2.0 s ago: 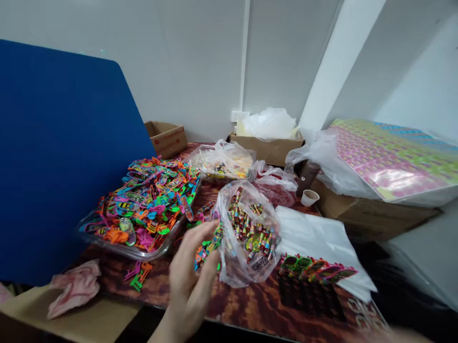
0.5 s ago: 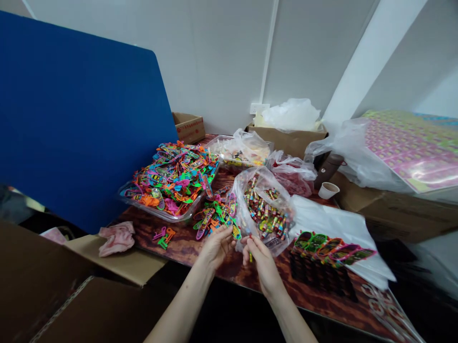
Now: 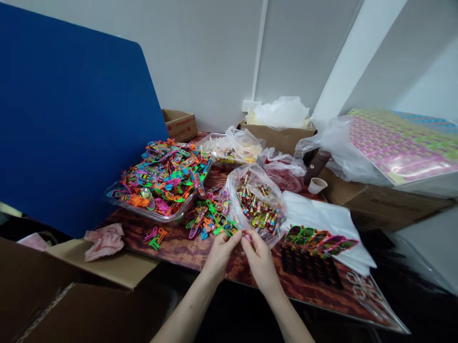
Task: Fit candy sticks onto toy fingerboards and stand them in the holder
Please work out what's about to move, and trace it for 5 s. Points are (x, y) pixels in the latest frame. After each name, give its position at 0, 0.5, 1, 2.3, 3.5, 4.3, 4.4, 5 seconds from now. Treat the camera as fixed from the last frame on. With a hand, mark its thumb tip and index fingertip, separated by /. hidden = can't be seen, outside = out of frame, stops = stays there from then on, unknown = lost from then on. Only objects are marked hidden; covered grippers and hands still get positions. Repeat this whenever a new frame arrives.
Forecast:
green toy fingerboard: (230, 227) (229, 232) (231, 232) (239, 228) (254, 237) (373, 257) (366, 256) (357, 255)
candy stick with yellow end: (246, 236) (255, 256) (245, 248) (252, 251) (262, 258) (351, 264) (348, 265) (342, 264)
left hand: (242, 232)/(245, 236) (234, 228)/(242, 239) (241, 235)/(244, 246) (256, 239)/(248, 255) (263, 250)/(253, 261) (285, 299)/(297, 274) (283, 297)/(297, 273) (276, 293)/(297, 274)
right hand: (243, 238)/(241, 239) (244, 247)/(240, 251) (246, 251)/(243, 257) (253, 256)/(250, 267) (257, 262)/(252, 261) (343, 257)/(342, 260) (342, 257)/(341, 258) (341, 258)/(338, 259)

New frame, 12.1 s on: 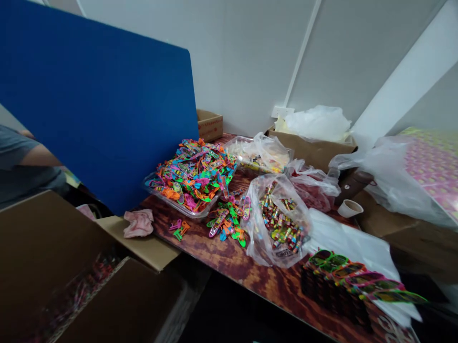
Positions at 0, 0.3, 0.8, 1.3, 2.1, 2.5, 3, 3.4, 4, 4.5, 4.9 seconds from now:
pink toy fingerboard: hidden hidden hidden hidden (248, 209) (248, 209) (248, 209) (247, 203) (255, 213) (264, 225) (250, 229)
candy stick with blue end: hidden hidden hidden hidden hidden hidden hidden hidden (281, 232) (290, 239) (273, 246)

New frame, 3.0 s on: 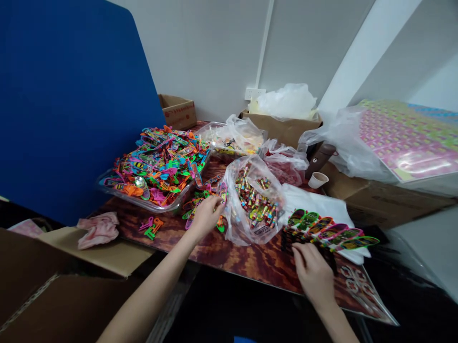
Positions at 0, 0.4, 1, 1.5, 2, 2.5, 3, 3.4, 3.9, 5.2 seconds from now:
pink toy fingerboard: (223, 192) (223, 187) (228, 196) (235, 205) (220, 212) (214, 211) (224, 213) (232, 218) (210, 211) (213, 211)
candy stick with blue end: hidden hidden (254, 210) (260, 215) (244, 225) (239, 228) (253, 223) (254, 215) (243, 222) (233, 233)
left hand: (223, 205)/(224, 202) (226, 192)/(220, 177) (229, 197)/(235, 193) (225, 213)/(217, 200) (225, 209)/(228, 216) (217, 207)/(221, 217) (234, 226)/(231, 236) (230, 227)/(230, 222) (219, 209)/(225, 210) (229, 220)/(227, 231)
right hand: (294, 249)/(291, 245) (258, 225)/(250, 223) (255, 201)/(253, 203) (247, 208)/(247, 211) (235, 222)/(236, 216) (233, 227)/(232, 221) (242, 220)/(240, 211) (242, 213)/(243, 216) (234, 223)/(236, 216) (234, 234)/(230, 238)

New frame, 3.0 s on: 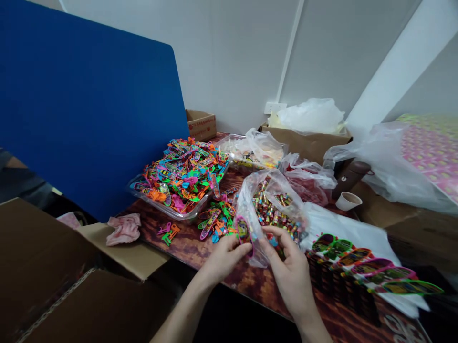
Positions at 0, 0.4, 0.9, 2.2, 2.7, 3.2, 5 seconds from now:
pink toy fingerboard: (242, 229) (251, 235) (228, 224) (233, 226) (241, 228) (250, 228) (428, 309)
candy stick with blue end: (275, 244) (276, 235) (263, 241) (253, 252) (254, 260) (263, 256) (396, 310)
left hand: (253, 244)/(249, 254) (249, 244)/(248, 239) (238, 224)/(244, 225) (249, 237)/(246, 248) (257, 242)/(247, 258) (265, 246)/(257, 262) unknown
right hand: (263, 239)/(261, 228) (263, 231)/(264, 235) (254, 241)/(255, 233) (254, 253)/(249, 257) (256, 260)/(250, 268) (261, 260)/(258, 269) (392, 305)/(388, 302)

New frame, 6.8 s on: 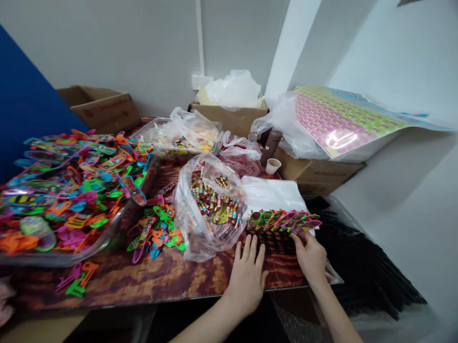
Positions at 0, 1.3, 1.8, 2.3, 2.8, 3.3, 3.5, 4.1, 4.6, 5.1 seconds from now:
pink and orange toy fingerboard: hidden hidden (179, 225) (193, 247) (173, 241) (173, 241) (172, 241) (172, 235) (177, 230) (181, 232)
candy stick with dark wrapper: hidden hidden (195, 220) (196, 226) (196, 231) (204, 263) (197, 253) (194, 250) (198, 252) (201, 254)
left hand: (269, 272)/(265, 245) (162, 218)/(170, 212) (178, 225)/(182, 224) (194, 241)/(196, 237) (183, 246)/(183, 252) (180, 242)/(183, 252) (181, 243)/(185, 252) (182, 237)/(184, 244) (191, 237)/(188, 249) (196, 239)/(193, 251)
right hand: (293, 234)/(295, 235) (218, 219)/(212, 222) (193, 224)/(194, 221) (193, 230)/(198, 231) (191, 232)/(191, 230) (192, 258)/(188, 258) (193, 258)/(190, 263) (195, 253)/(192, 254) (198, 257)/(198, 264) (202, 259)/(200, 267)

